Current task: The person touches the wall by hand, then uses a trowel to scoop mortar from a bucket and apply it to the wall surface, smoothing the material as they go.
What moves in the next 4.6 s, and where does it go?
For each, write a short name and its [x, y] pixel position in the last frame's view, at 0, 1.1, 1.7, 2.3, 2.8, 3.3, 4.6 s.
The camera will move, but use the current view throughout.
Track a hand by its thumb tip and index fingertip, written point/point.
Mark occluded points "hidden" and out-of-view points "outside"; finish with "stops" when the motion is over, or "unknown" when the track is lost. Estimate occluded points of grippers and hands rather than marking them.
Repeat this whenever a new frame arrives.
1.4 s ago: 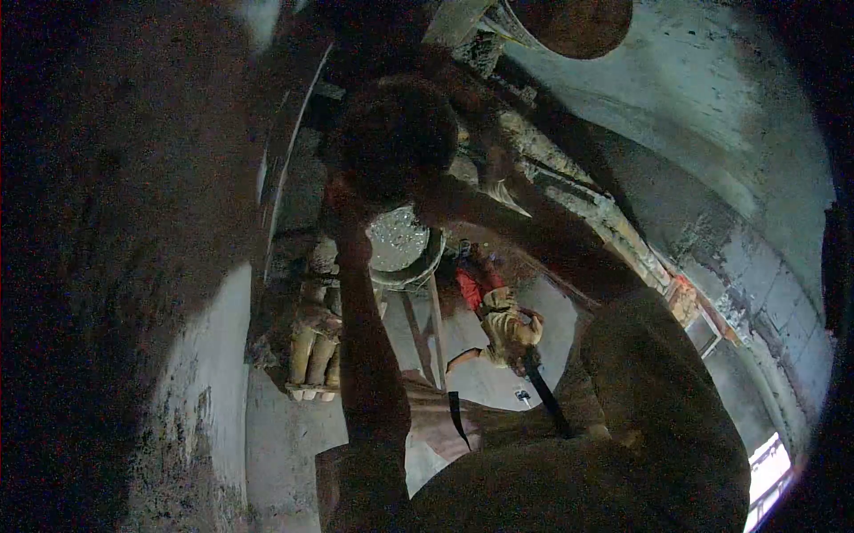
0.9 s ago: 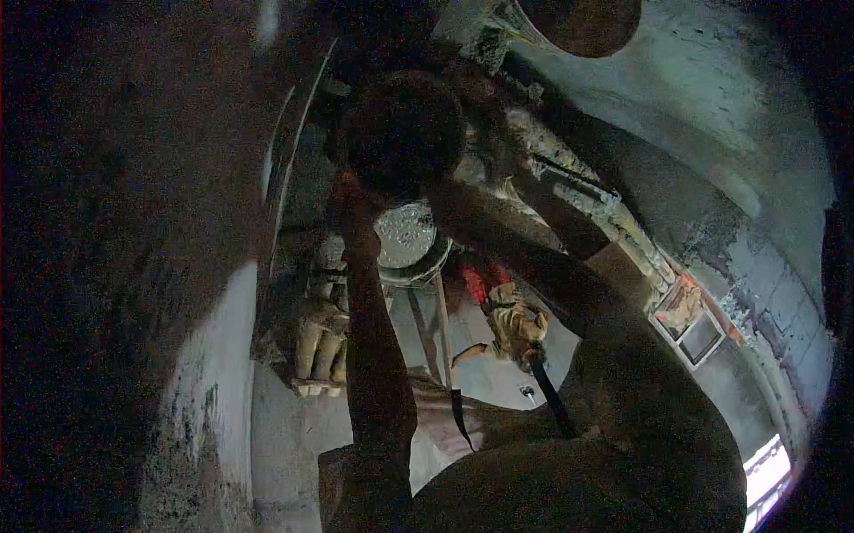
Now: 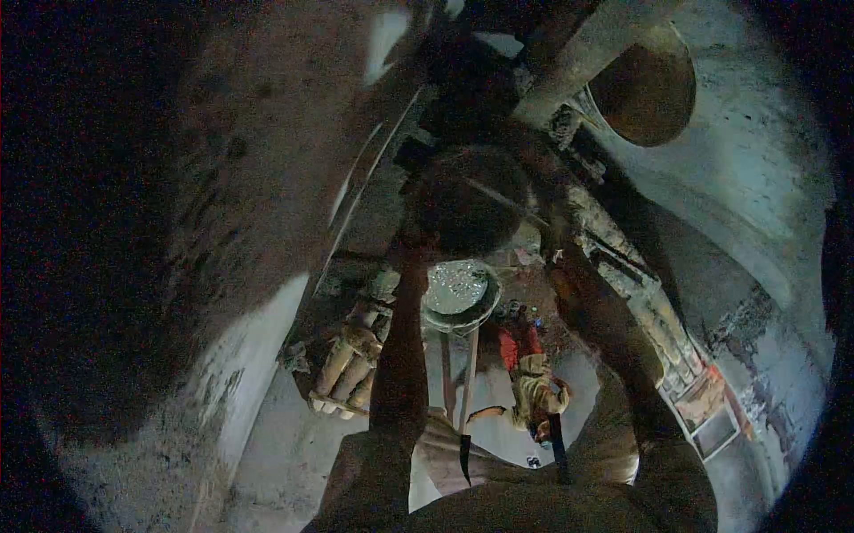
dark round mortar pan: [468, 201] [297, 499] outside [276, 515] outside outside [270, 516]
wooden-handled masonry trowel: [494, 197] outside outside outside outside outside hidden
left hand: [424, 231]/[415, 220] [304, 524]/[303, 514] outside outside/[271, 525] outside outside outside/[259, 525]
right hand: [566, 298]/[563, 280] outside outside outside outside outside unknown

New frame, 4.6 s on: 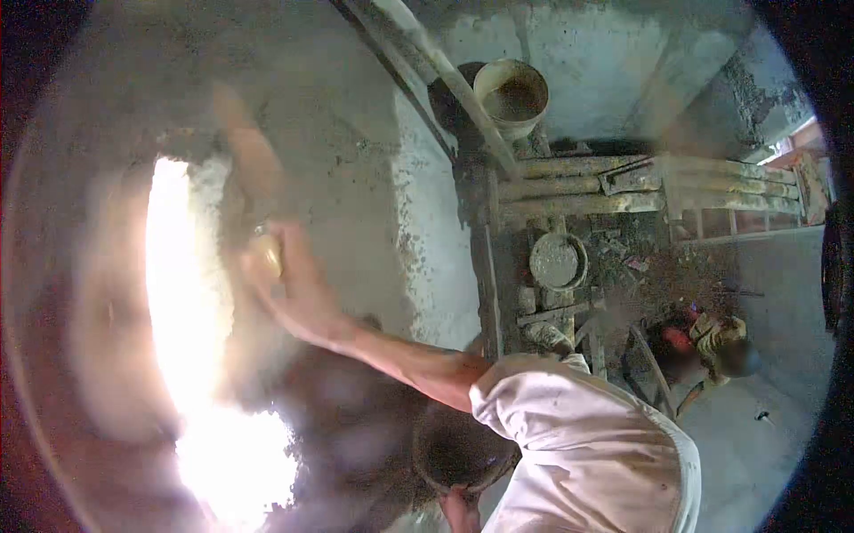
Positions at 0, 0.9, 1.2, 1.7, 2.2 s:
dark round mortar pan: [462, 446] [474, 358] [478, 343] [453, 416] [472, 397]
wooden-handled masonry trowel: [251, 167] [505, 346] [537, 261] [259, 108] [500, 376]
left hand: [467, 482]/[451, 472] [449, 406]/[436, 392] [459, 394]/[448, 385] [452, 453]/[436, 439] [456, 442]/[438, 429]
right hand: [250, 257]/[272, 223] [535, 375]/[541, 373] [569, 321]/[560, 317] [257, 178]/[273, 159] [537, 396]/[535, 382]

